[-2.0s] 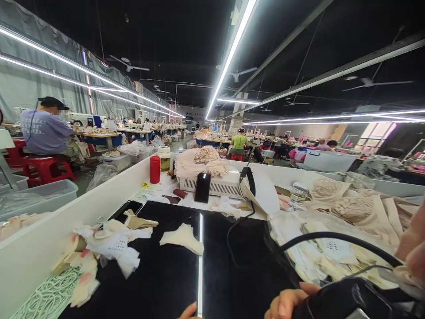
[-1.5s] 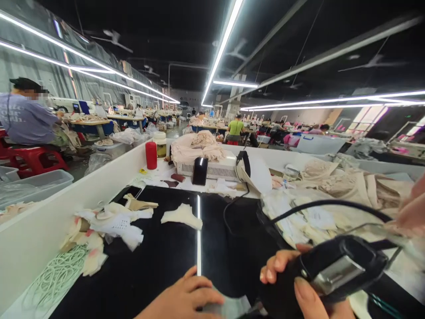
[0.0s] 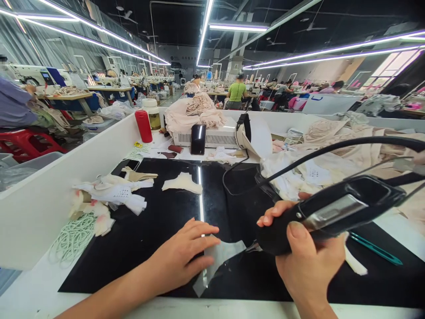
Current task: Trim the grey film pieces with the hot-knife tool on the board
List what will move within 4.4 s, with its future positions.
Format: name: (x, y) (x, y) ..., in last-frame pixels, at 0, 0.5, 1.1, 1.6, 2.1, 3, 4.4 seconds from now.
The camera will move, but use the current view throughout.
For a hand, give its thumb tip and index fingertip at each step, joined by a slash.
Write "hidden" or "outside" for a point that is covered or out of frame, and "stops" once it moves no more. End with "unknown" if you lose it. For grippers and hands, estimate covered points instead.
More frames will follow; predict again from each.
black hot-knife tool: (325, 215) (319, 192) stops
grey translucent film piece: (219, 259) (217, 250) (194, 226) (186, 182) stops
left hand: (211, 264)/(219, 247) (203, 250)/(203, 245) (195, 218)/(190, 215) (182, 176)/(181, 171) (179, 179)/(180, 178) (259, 264)/(269, 265) (285, 287)/(283, 258)

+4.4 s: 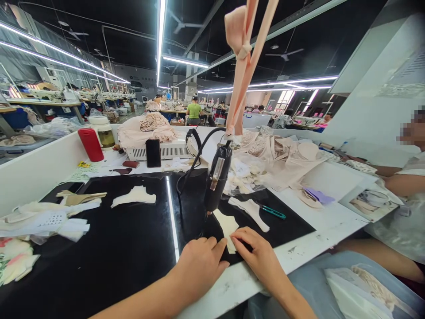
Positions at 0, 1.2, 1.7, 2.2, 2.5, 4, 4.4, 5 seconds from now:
grey translucent film piece: (227, 227) (226, 227) (229, 206) (248, 201) (258, 204) (182, 268) (177, 264) (166, 258)
left hand: (224, 264)/(224, 241) (226, 262)/(224, 242) (221, 256)/(225, 240) (221, 255)/(224, 241) (222, 255)/(224, 239) (187, 250)/(183, 253) (178, 244)/(173, 250) (166, 242)/(160, 243)
right hand: (233, 237)/(229, 243) (236, 225)/(234, 231) (236, 191)/(235, 198) (268, 191)/(257, 192) (283, 204)/(269, 202) (201, 254)/(200, 254) unknown

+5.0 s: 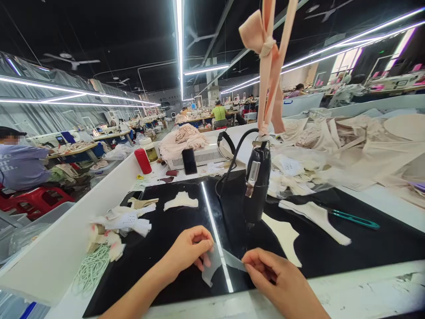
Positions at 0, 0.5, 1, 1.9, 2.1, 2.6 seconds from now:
grey translucent film piece: (218, 261) (210, 252) (216, 248) stops
grey translucent film piece: hidden hidden hidden (293, 207) (293, 206) (312, 211)
left hand: (216, 244)/(209, 245) (213, 238)/(208, 242) (205, 228)/(205, 229) (202, 230)/(205, 230) stops

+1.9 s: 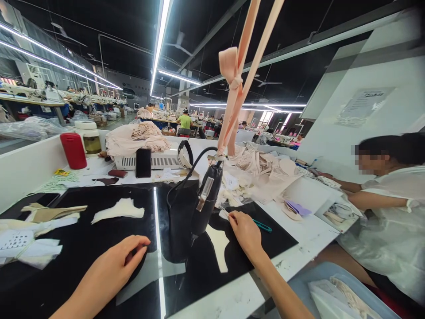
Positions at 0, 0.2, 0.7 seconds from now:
grey translucent film piece: (229, 217) (229, 217) (240, 221)
right hand: (231, 217)/(231, 219) (230, 217)/(231, 220) (241, 210)/(241, 214)

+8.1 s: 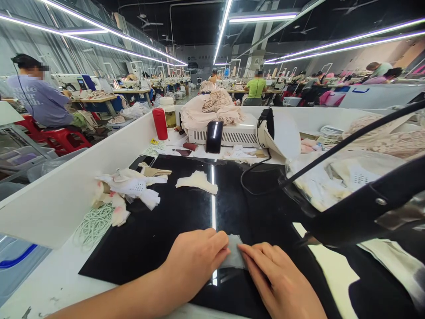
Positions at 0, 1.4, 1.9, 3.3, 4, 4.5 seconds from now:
black hot-knife tool: (372, 206) (372, 206) (372, 206) hidden (304, 187) (305, 186)
grey translucent film piece: (232, 252) (233, 246) (234, 246) (245, 256) stops
grey translucent film piece: (232, 252) (233, 246) (234, 246) (245, 256) stops
left hand: (222, 250)/(216, 254) (235, 260)/(239, 257) (247, 272)/(238, 259) (248, 272)/(236, 261) (246, 271)/(236, 259) (244, 271)/(235, 258)

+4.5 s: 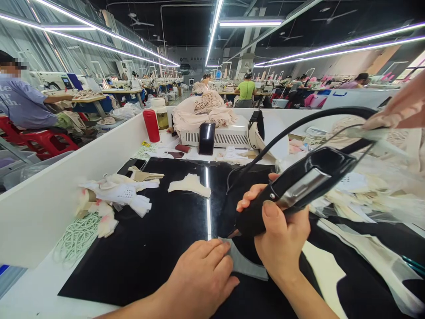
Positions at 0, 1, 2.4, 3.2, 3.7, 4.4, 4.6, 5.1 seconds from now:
black hot-knife tool: (296, 189) (294, 189) (373, 230) (374, 229) (378, 231) (382, 236) (378, 235) (377, 235)
left hand: (239, 278)/(230, 264) (241, 278)/(234, 263) (247, 289)/(247, 275) (264, 300)/(259, 282) (260, 295)/(258, 278) (257, 290)/(255, 272) (257, 291)/(254, 272) (259, 293)/(258, 272)
right hand: (260, 198)/(268, 182) (260, 198)/(268, 181) (327, 242)/(332, 214) (327, 241)/(331, 214) (329, 241)/(332, 215) (336, 243)/(335, 215) (336, 245)/(335, 215) (331, 243)/(332, 218)

